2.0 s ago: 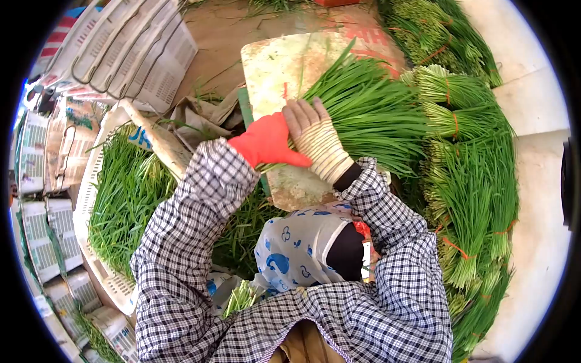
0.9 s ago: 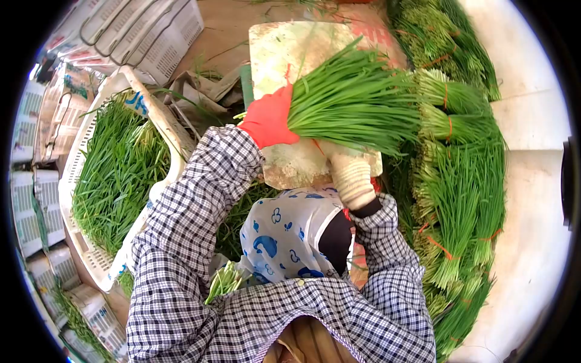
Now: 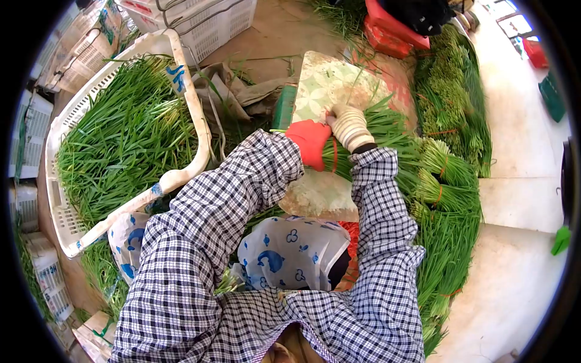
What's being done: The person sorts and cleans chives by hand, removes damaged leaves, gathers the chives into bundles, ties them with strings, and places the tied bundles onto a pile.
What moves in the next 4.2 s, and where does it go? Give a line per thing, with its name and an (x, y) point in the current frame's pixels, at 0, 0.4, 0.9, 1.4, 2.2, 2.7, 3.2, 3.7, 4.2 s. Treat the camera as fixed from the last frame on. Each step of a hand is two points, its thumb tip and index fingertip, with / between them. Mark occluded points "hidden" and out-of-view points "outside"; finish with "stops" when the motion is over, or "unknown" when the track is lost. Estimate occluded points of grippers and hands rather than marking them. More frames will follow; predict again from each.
large bundle of green chives: (363, 147) (353, 148) (353, 145) (353, 145) (379, 160) (380, 167) (394, 126) (361, 106) (386, 178)
red tying string: (335, 152) (342, 152) (345, 150) (342, 154) (352, 160) (346, 159) (336, 155) (343, 157) hidden
left hand: (320, 168)/(323, 136) (327, 145)/(323, 121) (318, 117)/(325, 116) (322, 118)/(325, 113) (343, 177)/(348, 136) (342, 151)/(343, 141) (348, 132)/(351, 120) (318, 132)/(326, 122) (375, 166)/(384, 150)
right hand: (327, 117)/(333, 117) (328, 120)/(340, 122) (325, 121)/(334, 120) (325, 120)/(334, 113) (357, 157)/(360, 159) (366, 173)/(373, 167) (375, 171)/(378, 146) (382, 175)/(386, 133) (318, 198)/(313, 182)

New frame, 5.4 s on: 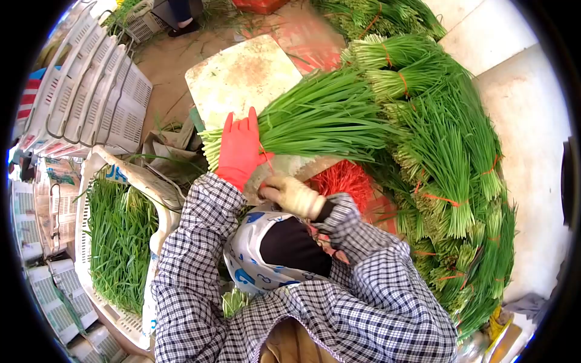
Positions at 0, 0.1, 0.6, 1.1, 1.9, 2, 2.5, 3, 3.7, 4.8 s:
large bundle of green chives: (300, 123) (298, 119) (293, 126) (292, 127) (292, 128) (292, 131) (293, 127) (293, 128) (294, 132) (309, 122)
right hand: (264, 190)/(261, 185) (287, 167)/(285, 155) (288, 110)/(292, 105) (228, 26)/(213, 6) (261, 86)/(254, 64) (278, 117)/(270, 97) (236, 49)/(231, 38) (272, 127)/(277, 118) (278, 125)/(277, 117) (353, 119)/(344, 64)

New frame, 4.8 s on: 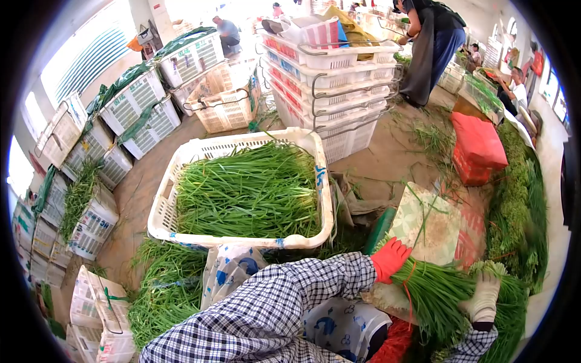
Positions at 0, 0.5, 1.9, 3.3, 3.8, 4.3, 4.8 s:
red tying string: hidden hidden hidden hidden hidden (391, 324) (435, 327)
small bunch of chives: (287, 324) (287, 324) (287, 324) (279, 334) stops
left hand: (389, 282)/(410, 248) (388, 281)/(409, 248) (369, 265)/(399, 237) (264, 343)/(278, 320) (273, 353)/(281, 334) (279, 350)/(286, 332) (278, 348)/(287, 329)
right hand: (456, 307)/(481, 275) (404, 297)/(424, 258) (413, 301)/(434, 278) outside (393, 332)/(393, 334) (386, 322)/(389, 323) (441, 323)/(438, 321)

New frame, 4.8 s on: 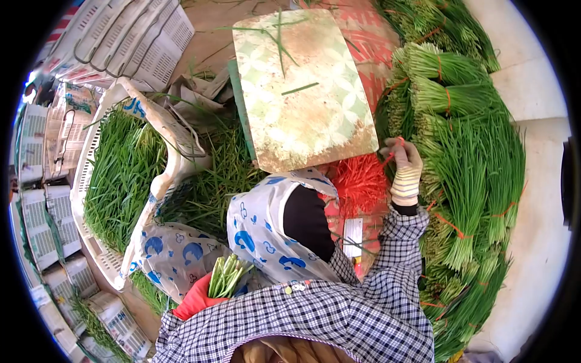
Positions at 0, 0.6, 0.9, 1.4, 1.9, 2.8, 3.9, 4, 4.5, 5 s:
red tying string: (390, 154) (263, 109) (240, 53) (280, 100) (254, 78) (135, 313) stops
small bunch of chives: (227, 277) (222, 269) (220, 262) (217, 271) (202, 283) (189, 291) (188, 293) (192, 287) (185, 302) (238, 140)
left hand: (231, 300)/(229, 270) (223, 281)/(220, 256) (224, 270)/(223, 247) (219, 285)/(218, 254) (210, 306)/(206, 269) (190, 287)/(206, 268) (209, 299)/(204, 264) (209, 298)/(206, 264) (202, 289)/(204, 266) (182, 278)/(183, 254)
right hand: (396, 144)/(390, 143) (275, 18)/(272, 22) (225, 37)/(226, 36) (281, 37)/(288, 43) (292, 98)/(306, 75) (195, 263)/(188, 218) (191, 250)/(192, 249) (180, 228)/(182, 228) (186, 274)/(180, 242) unknown

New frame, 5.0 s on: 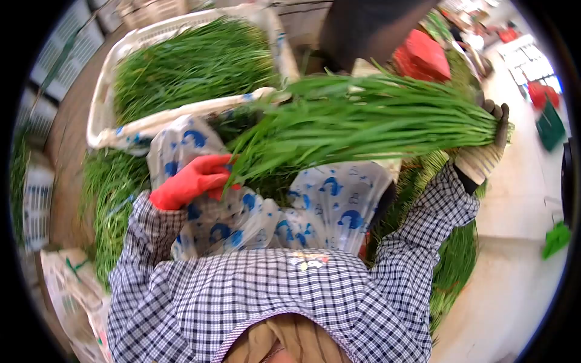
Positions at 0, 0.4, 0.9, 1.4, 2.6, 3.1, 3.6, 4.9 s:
red tying string: (389, 166) (389, 166) (410, 130) (355, 139) stops
small bunch of chives: (372, 123) (515, 154) (486, 171) (407, 122) (375, 119) stops
left hand: (228, 182)/(242, 164) (325, 145)/(346, 126) (390, 156)/(402, 146) (365, 166)/(370, 146) (126, 160)/(123, 139) (122, 146)/(116, 128) (127, 126)/(126, 117) (167, 177)/(154, 163)
right hand: (502, 113)/(497, 107) (560, 160)/(564, 155) (510, 170)/(519, 164) (371, 100)/(368, 97) (232, 109)/(212, 84) (243, 121)/(240, 88) stops

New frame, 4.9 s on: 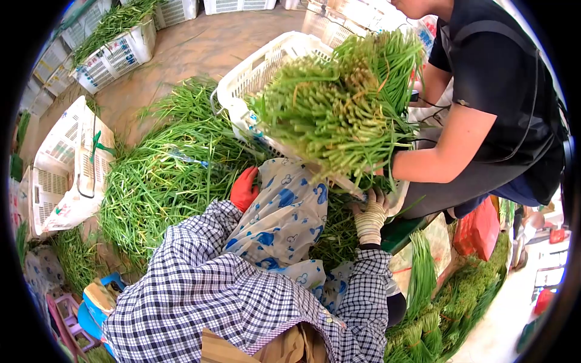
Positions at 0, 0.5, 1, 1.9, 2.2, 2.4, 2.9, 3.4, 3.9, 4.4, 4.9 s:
thick handful of chives: hidden hidden hidden (369, 160) (369, 160) (377, 165) (400, 148) (401, 156) (521, 258) (390, 289) (393, 226)
left hand: (256, 187)/(256, 168) (256, 187)/(256, 168) (254, 183)/(255, 166) (372, 177)/(391, 142) (369, 178)/(393, 152) (369, 180)/(394, 157) (383, 156)/(399, 120) (371, 177)/(393, 132) (357, 125)/(364, 91) (386, 266)/(394, 244) (389, 248)/(379, 215)
right hand: (354, 206)/(369, 188) (354, 207)/(370, 188) (355, 206)/(369, 187) (385, 198)/(382, 196) (384, 199)/(381, 199) (386, 198)/(383, 198) (383, 199)/(384, 197) (387, 139)/(401, 137) (535, 260)/(549, 226) (432, 254)/(408, 234) (390, 248)/(371, 239)

